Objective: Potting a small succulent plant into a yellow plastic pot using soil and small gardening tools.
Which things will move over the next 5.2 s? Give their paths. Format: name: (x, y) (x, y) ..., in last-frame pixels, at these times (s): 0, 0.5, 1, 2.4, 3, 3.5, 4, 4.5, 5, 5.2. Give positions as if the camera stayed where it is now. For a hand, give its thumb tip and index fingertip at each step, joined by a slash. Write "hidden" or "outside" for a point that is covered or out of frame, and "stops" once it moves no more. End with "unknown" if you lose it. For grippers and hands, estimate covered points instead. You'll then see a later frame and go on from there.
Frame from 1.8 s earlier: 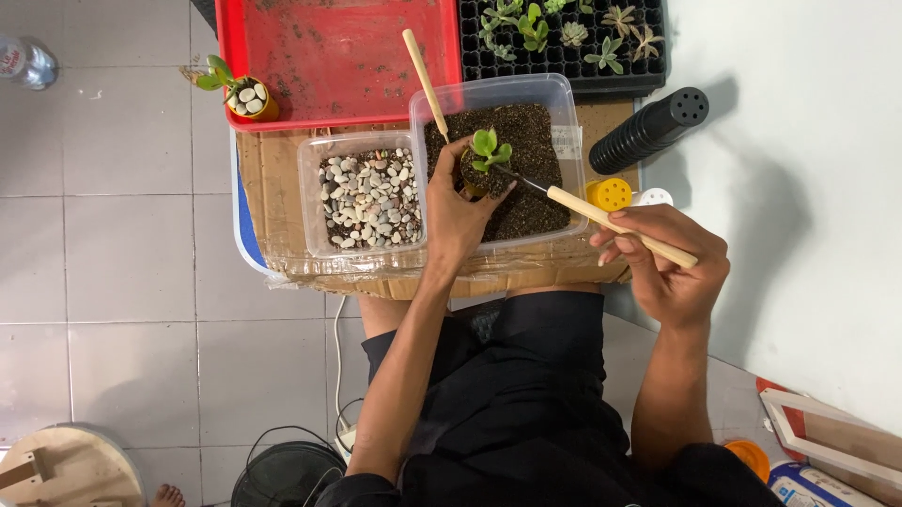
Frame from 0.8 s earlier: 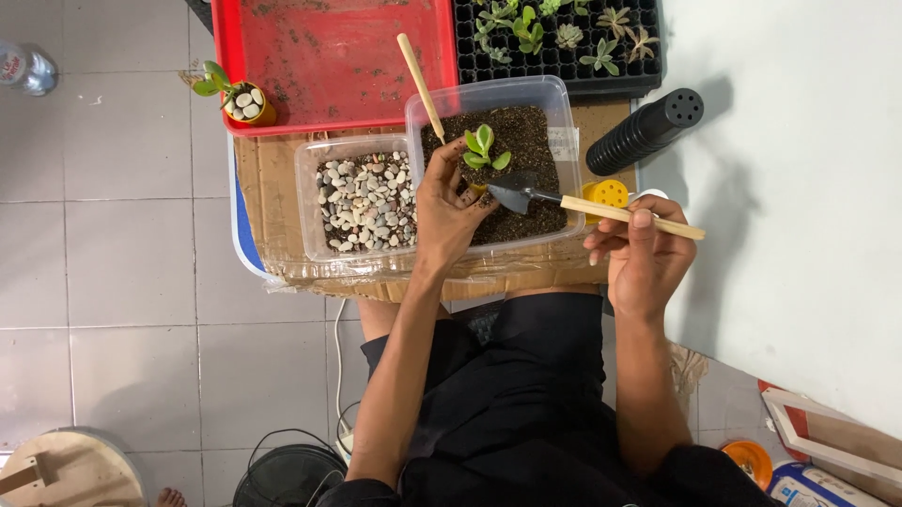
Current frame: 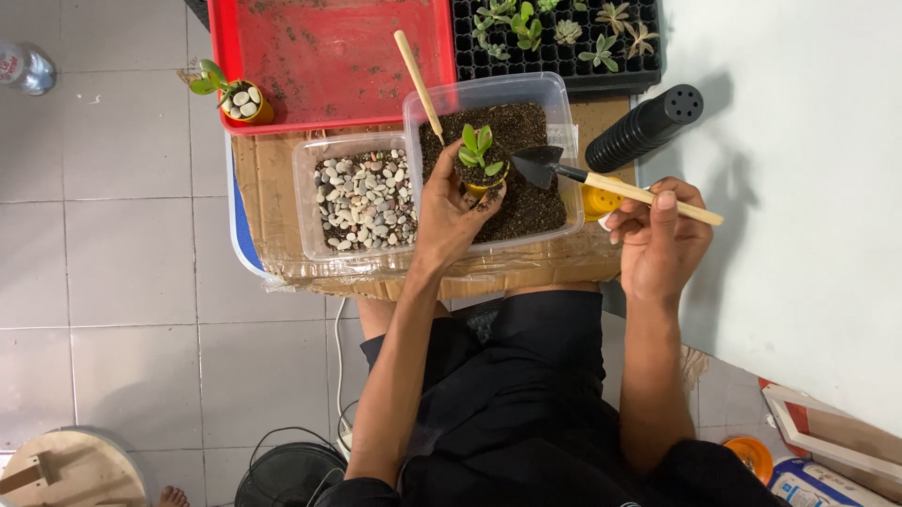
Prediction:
small wooden-handled trowel: (617, 187) (620, 205) (611, 210) (619, 189) (621, 177) (593, 215) (608, 210) (571, 233) (611, 210) (588, 213)
right hand: (670, 194)/(658, 192) (648, 214)/(642, 205) (634, 212)/(629, 205) (642, 194)/(634, 186) (644, 181)/(637, 173) (623, 212)/(610, 208) (627, 215)/(615, 209) (581, 241)/(574, 236) (635, 218)/(621, 209) (617, 220)/(603, 209)

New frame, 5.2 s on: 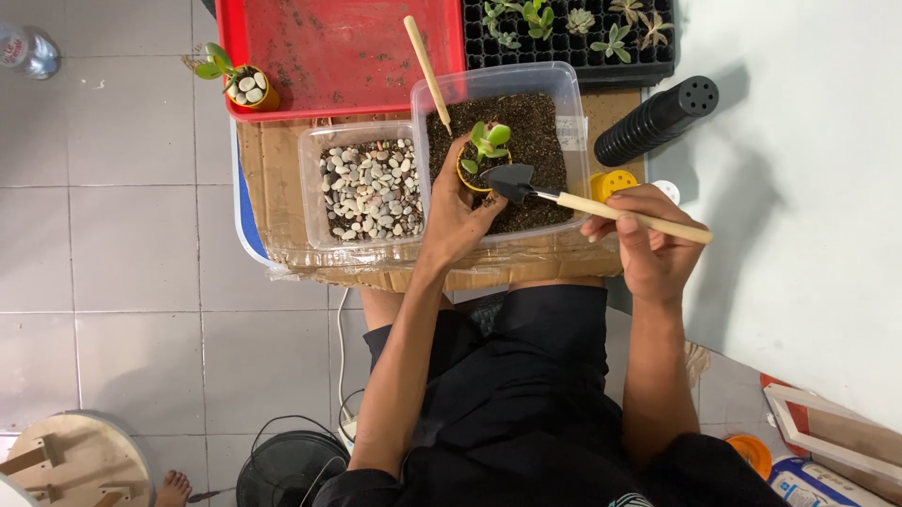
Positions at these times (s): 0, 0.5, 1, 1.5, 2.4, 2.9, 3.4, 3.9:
small wooden-handled trowel: (596, 208) (608, 202) (613, 198) (610, 192) (637, 183) (635, 180) (620, 188) (623, 181)
left hand: (510, 193)/(500, 134) (516, 190)/(489, 149) (510, 190)/(494, 141) (510, 187)/(497, 132) (514, 199)/(485, 155) (512, 198)/(495, 145) (514, 188)/(497, 146) (511, 182)/(484, 151)
right hand: (626, 215)/(611, 205) (638, 201)/(622, 194) (639, 199)/(626, 190) (640, 191)/(625, 185) (671, 190)/(659, 176) (665, 187)/(655, 174) (649, 187)/(634, 181) (655, 181)/(640, 175)

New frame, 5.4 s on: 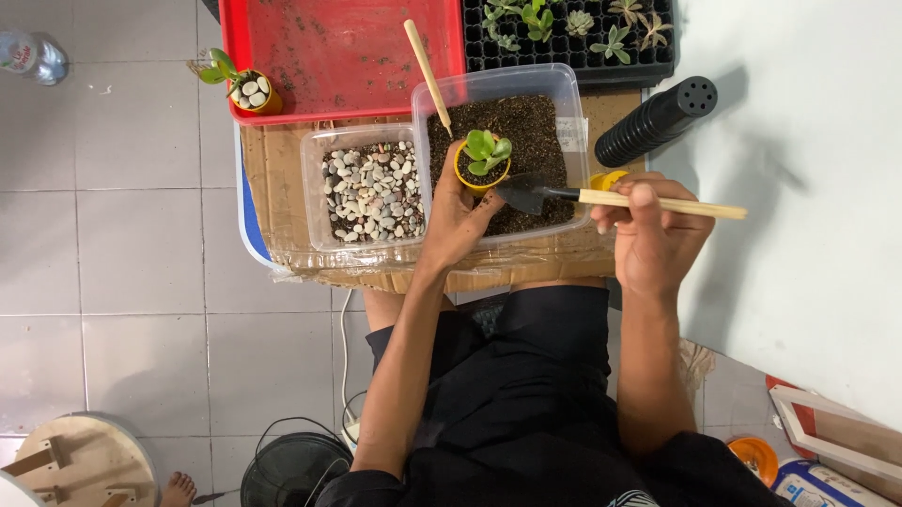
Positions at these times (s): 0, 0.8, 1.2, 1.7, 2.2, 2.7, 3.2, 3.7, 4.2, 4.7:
small wooden-handled trowel: (620, 200) (598, 180) (602, 179) (606, 178) (603, 176) (622, 174) (612, 170) (615, 165) (612, 167) (604, 171)
left hand: (502, 191)/(494, 139) (506, 189)/(497, 140) (508, 190)/(497, 140) (510, 191)/(490, 146) (515, 197)/(483, 158) (510, 190)/(482, 163) (513, 194)/(499, 151) (519, 195)/(510, 149) (517, 199)/(504, 157) (515, 203)/(495, 162)
right hand: (642, 186)/(630, 193) (617, 162)/(604, 175) (620, 158)/(607, 171) (631, 158)/(620, 170) (618, 153)/(608, 168) (642, 154)/(634, 166) (629, 150)/(621, 163) (633, 145)/(622, 158) (636, 147)/(623, 160) (628, 150)/(616, 163)

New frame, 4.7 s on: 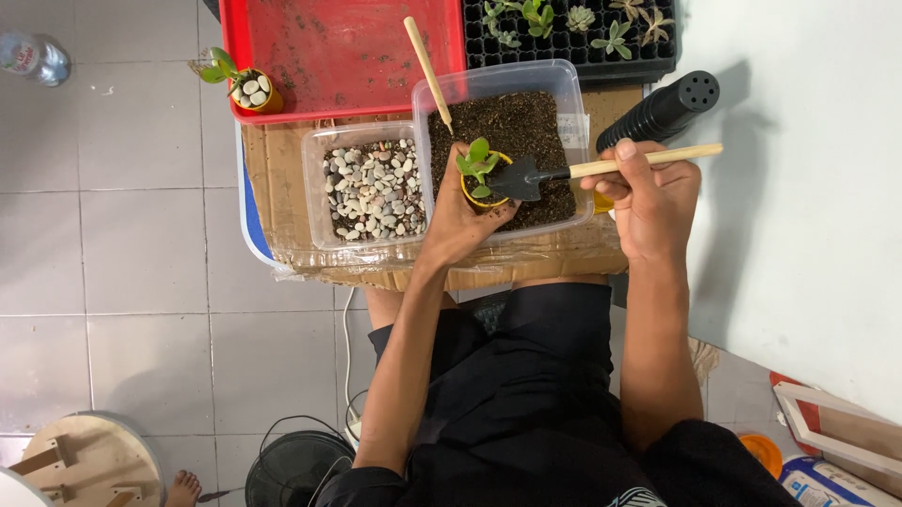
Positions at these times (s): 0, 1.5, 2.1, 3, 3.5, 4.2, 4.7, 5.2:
small yellow pot with succulent: (485, 176) (488, 170) (487, 176) (497, 168) (491, 166) (463, 154) (469, 156) (484, 156)
small wooden-handled trowel: (605, 168) (621, 161) (617, 162) (620, 152) (631, 156) (593, 240) (632, 201) (608, 208)
left hand: (515, 200)/(494, 159) (524, 195)/(508, 145) (519, 199)/(494, 155) (523, 190)/(512, 149) (519, 190)/(507, 144) (513, 174)/(462, 125) (506, 171)/(466, 131) (510, 183)/(490, 141)
right hand: (628, 147)/(617, 159) (650, 144)/(637, 155) (639, 142)/(626, 155) (642, 135)/(628, 146) (657, 137)/(641, 148) (592, 241)/(596, 234) (634, 198)/(633, 195) (610, 211)/(618, 200)

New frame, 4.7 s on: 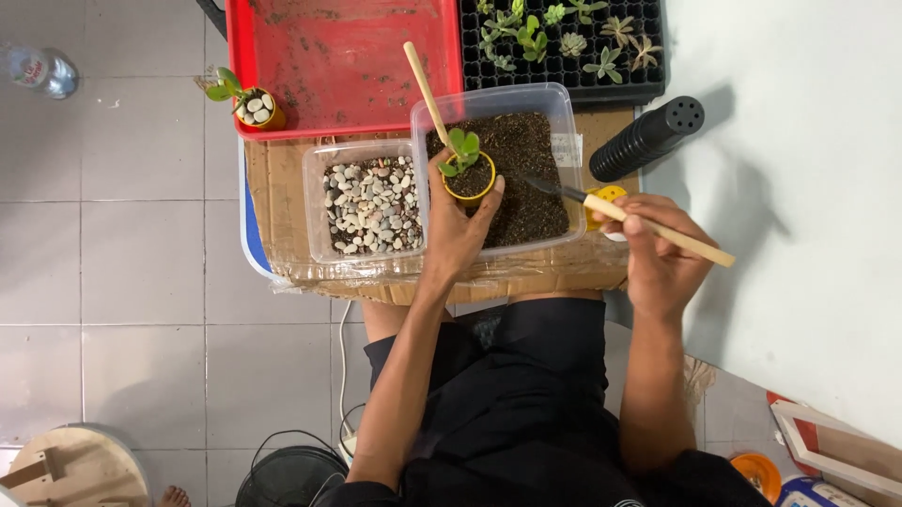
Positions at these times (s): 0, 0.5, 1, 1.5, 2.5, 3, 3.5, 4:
small yellow pot with succulent: (467, 172) (481, 172) (477, 179) (479, 185) (480, 179) (477, 192) (479, 186) (478, 183)
small wooden-handled trowel: (623, 217) (600, 223) (600, 220) (614, 212) (620, 205) (613, 213) (623, 202) (624, 196)
left hand: (502, 187)/(464, 148) (506, 198)/(486, 158) (507, 200)/(483, 154) (511, 201)/(474, 168) (507, 199)/(488, 150) (512, 207)/(483, 171) (504, 197)/(482, 170) (502, 199)/(493, 158)
right hand: (624, 214)/(623, 211) (602, 226)/(610, 216) (606, 223)/(614, 213) (622, 218)/(631, 207) (630, 210)/(636, 203) (621, 214)/(628, 205) (628, 205)/(634, 198) (636, 198)/(639, 192)

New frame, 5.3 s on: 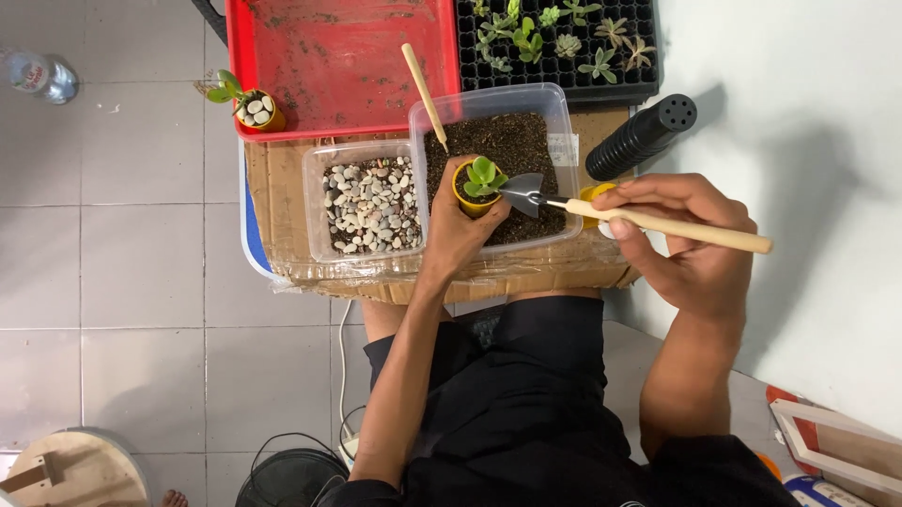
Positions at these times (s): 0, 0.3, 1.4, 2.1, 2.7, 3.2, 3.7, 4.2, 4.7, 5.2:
small wooden-handled trowel: (622, 217) (601, 216) (623, 203) (615, 179) (591, 194) (593, 192) (594, 186) (597, 191) (608, 202) (599, 207)
left hand: (507, 208)/(489, 165) (512, 210)/(489, 166) (511, 199)/(482, 160) (515, 203)/(505, 162) (514, 206)/(507, 160) (511, 201)/(504, 158) (510, 205)/(506, 165) (513, 200)/(505, 161) (516, 202)/(497, 161) (510, 204)/(482, 173)
right hand: (612, 227)/(631, 190) (580, 227)/(591, 185) (609, 208)/(633, 173) (642, 165)/(633, 173) (607, 181)/(599, 187) (616, 180)/(606, 187) (613, 172)/(603, 180) (620, 178)/(611, 185) (630, 188)/(620, 198) (620, 192)/(612, 202)

